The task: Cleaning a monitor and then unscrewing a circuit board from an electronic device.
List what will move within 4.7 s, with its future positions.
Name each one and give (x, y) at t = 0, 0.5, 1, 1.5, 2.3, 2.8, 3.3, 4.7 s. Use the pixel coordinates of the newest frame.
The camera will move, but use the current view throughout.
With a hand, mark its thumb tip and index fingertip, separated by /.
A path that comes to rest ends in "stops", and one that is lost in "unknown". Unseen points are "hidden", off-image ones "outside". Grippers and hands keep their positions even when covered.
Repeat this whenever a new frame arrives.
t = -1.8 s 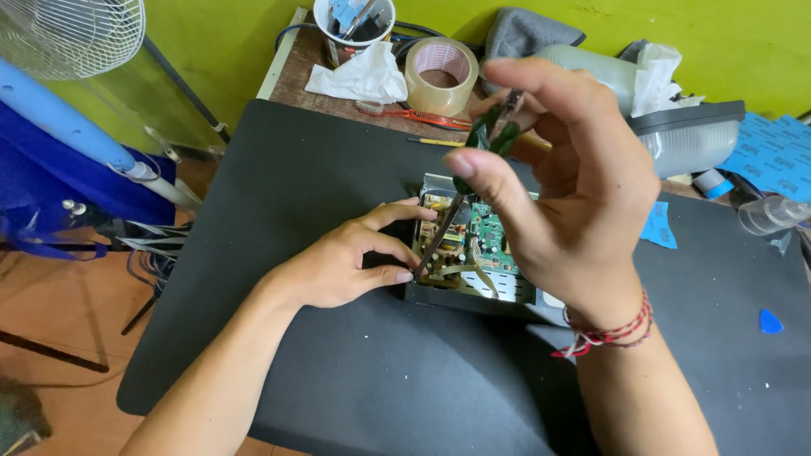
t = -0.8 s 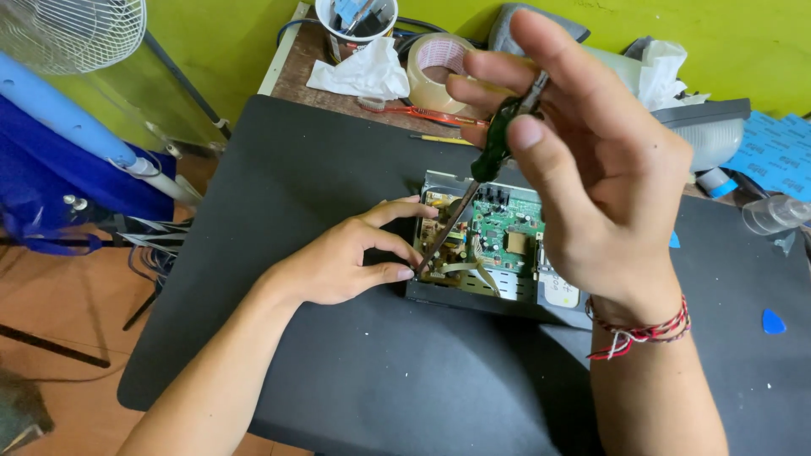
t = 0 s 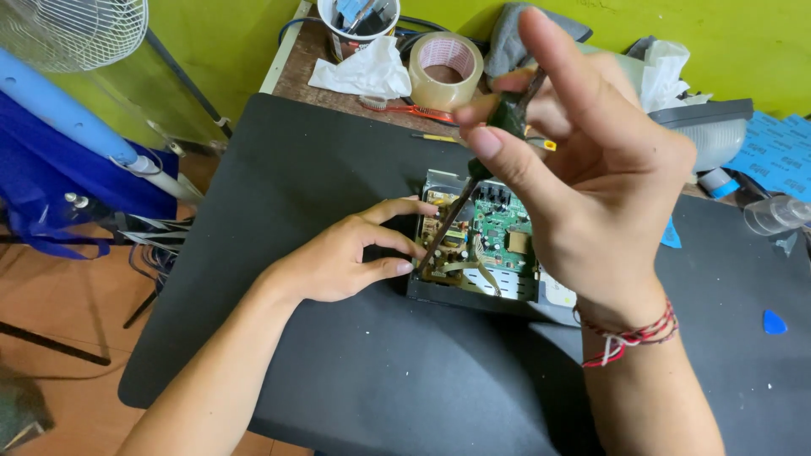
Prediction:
green-handled screwdriver: (478, 174) (479, 170) (465, 182) (468, 183) (469, 172) (530, 142) (499, 160) (479, 170)
right hand: (481, 137)/(534, 26) (495, 132)/(522, 42) (478, 146)/(516, 55) (492, 151)/(518, 78) (509, 129)/(547, 45) (592, 93)/(671, 8) (534, 119)/(579, 26) (507, 121)/(543, 52)

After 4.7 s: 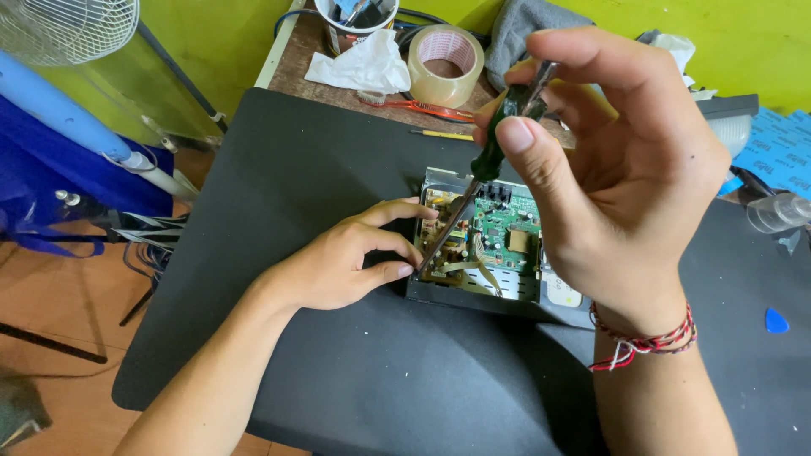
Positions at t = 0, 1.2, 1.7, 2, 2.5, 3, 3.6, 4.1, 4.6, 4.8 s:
green-handled screwdriver: (484, 171) (470, 187) (462, 184) (454, 182) (464, 184) (457, 177) (466, 176) (464, 175) (539, 139) (535, 139)
right hand: (514, 120)/(553, 47) (486, 153)/(511, 69) (460, 165)/(510, 70) (478, 165)/(504, 70) (463, 146)/(513, 56) (481, 153)/(506, 58) (484, 139)/(518, 56) (500, 138)/(524, 50) (613, 95)/(711, 4) (604, 92)/(689, 3)

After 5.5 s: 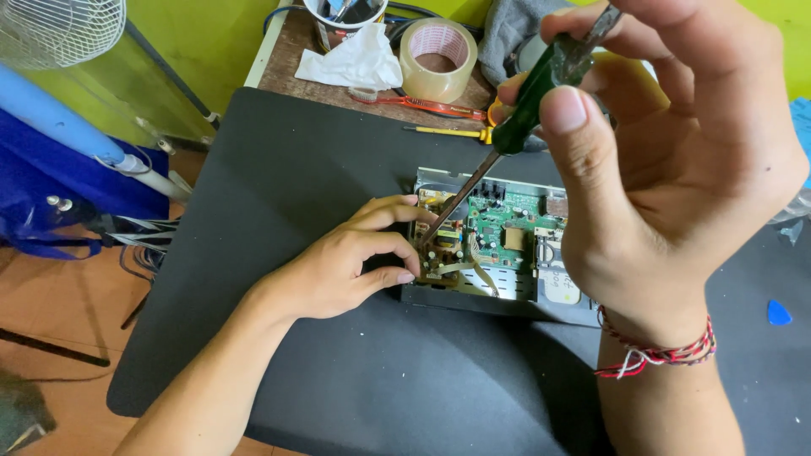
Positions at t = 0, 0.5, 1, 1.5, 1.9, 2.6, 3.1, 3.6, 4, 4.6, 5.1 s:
green-handled screwdriver: (508, 138) (501, 137) (480, 126) (474, 129) (564, 119) outside outside outside outside outside (805, 275)
left hand: (413, 276)/(416, 276) (417, 274)/(411, 272) (354, 199)/(350, 205) (335, 189)/(346, 191) (340, 185)/(347, 182) (574, 335)/(578, 282) (582, 333)/(600, 293) (580, 334)/(585, 253) (582, 335)/(582, 253) (577, 334)/(583, 248) (574, 334)/(578, 251)
right hand: (571, 90)/outside (561, 88)/(620, 3) (518, 80)/(566, 8) (504, 84)/(551, 7) (648, 75)/(718, 7) outside outside outside outside outside outside

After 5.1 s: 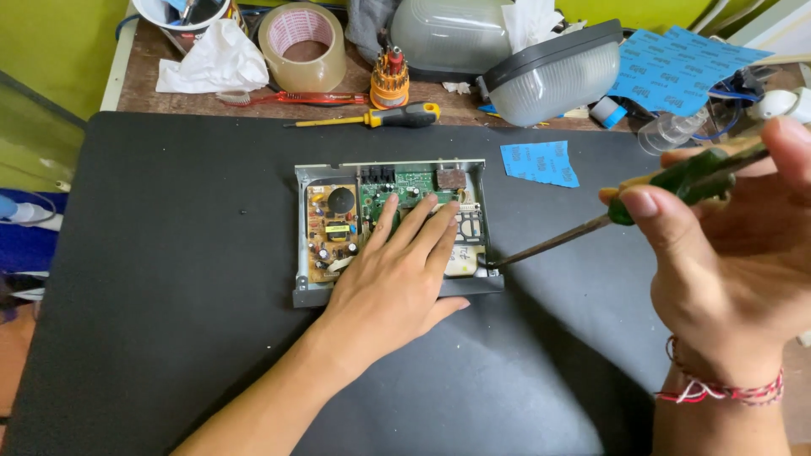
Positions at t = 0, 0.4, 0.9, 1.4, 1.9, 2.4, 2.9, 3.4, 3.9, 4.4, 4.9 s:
green-handled screwdriver: (623, 212) (622, 230) (597, 207) (609, 194) (615, 209) (603, 181) (611, 187) (608, 186) (614, 188) (606, 187) (605, 185)
left hand: (467, 304)/(453, 222) (469, 303)/(453, 223) (469, 303)/(453, 221) (470, 303)/(455, 222) (469, 304)/(457, 220) (466, 304)/(475, 244) (468, 305)/(482, 234) (467, 306)/(482, 229) (468, 307)/(487, 220) (468, 309)/(482, 209) (468, 308)/(483, 209)
right hand: (643, 198)/(767, 135) (651, 224)/(765, 165) (623, 234)/(717, 124) (642, 200)/(736, 93) (658, 198)/(736, 123) (692, 128)/(727, 56) (634, 150)/(740, 85) (605, 175)/(684, 70) (620, 160)/(737, 54) (628, 160)/(726, 90) (621, 151)/(710, 85)

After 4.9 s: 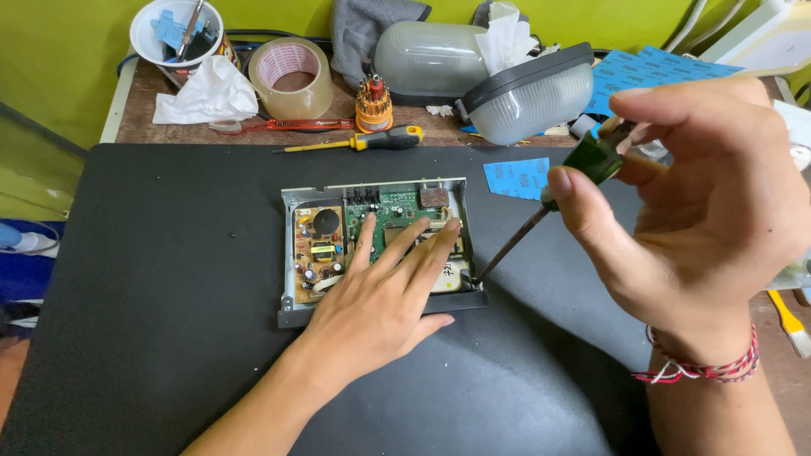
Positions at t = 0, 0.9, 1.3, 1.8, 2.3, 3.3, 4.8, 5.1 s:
green-handled screwdriver: (555, 199) (545, 193) (542, 196) (549, 196) (543, 194) (554, 204) (668, 180) (634, 190)
left hand: (449, 324)/(455, 225) (450, 324)/(456, 226) (447, 323)/(455, 232) (449, 324)/(456, 230) (449, 324)/(457, 231) (449, 323)/(455, 232) (476, 296)/(469, 257) (467, 283)/(462, 276)
right hand: (567, 167)/(638, 104) (582, 165)/(615, 86) (555, 187)/(607, 94) (563, 167)/(620, 86) (572, 176)/(612, 96) (564, 177)/(633, 109) (762, 142)/(742, 89) (708, 150)/(694, 110)

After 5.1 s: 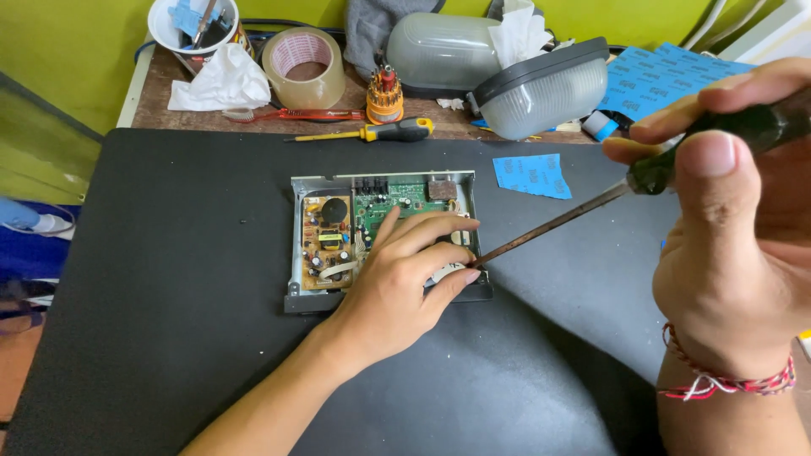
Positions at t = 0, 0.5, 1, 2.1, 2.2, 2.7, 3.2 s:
green-handled screwdriver: (646, 179) (574, 188) (564, 187) (360, 134) (395, 133) (460, 119) (470, 110)
left hand: (475, 273)/(469, 265) (240, 217)/(247, 206) (194, 217)/(203, 191) (273, 176)/(286, 170) stops
right hand: (724, 137)/(712, 99) (615, 150)/(617, 133) (591, 152)/(590, 136) (370, 96)/(415, 33) (408, 96)/(445, 29) (466, 77)/(476, 65) (474, 64)/(484, 51)

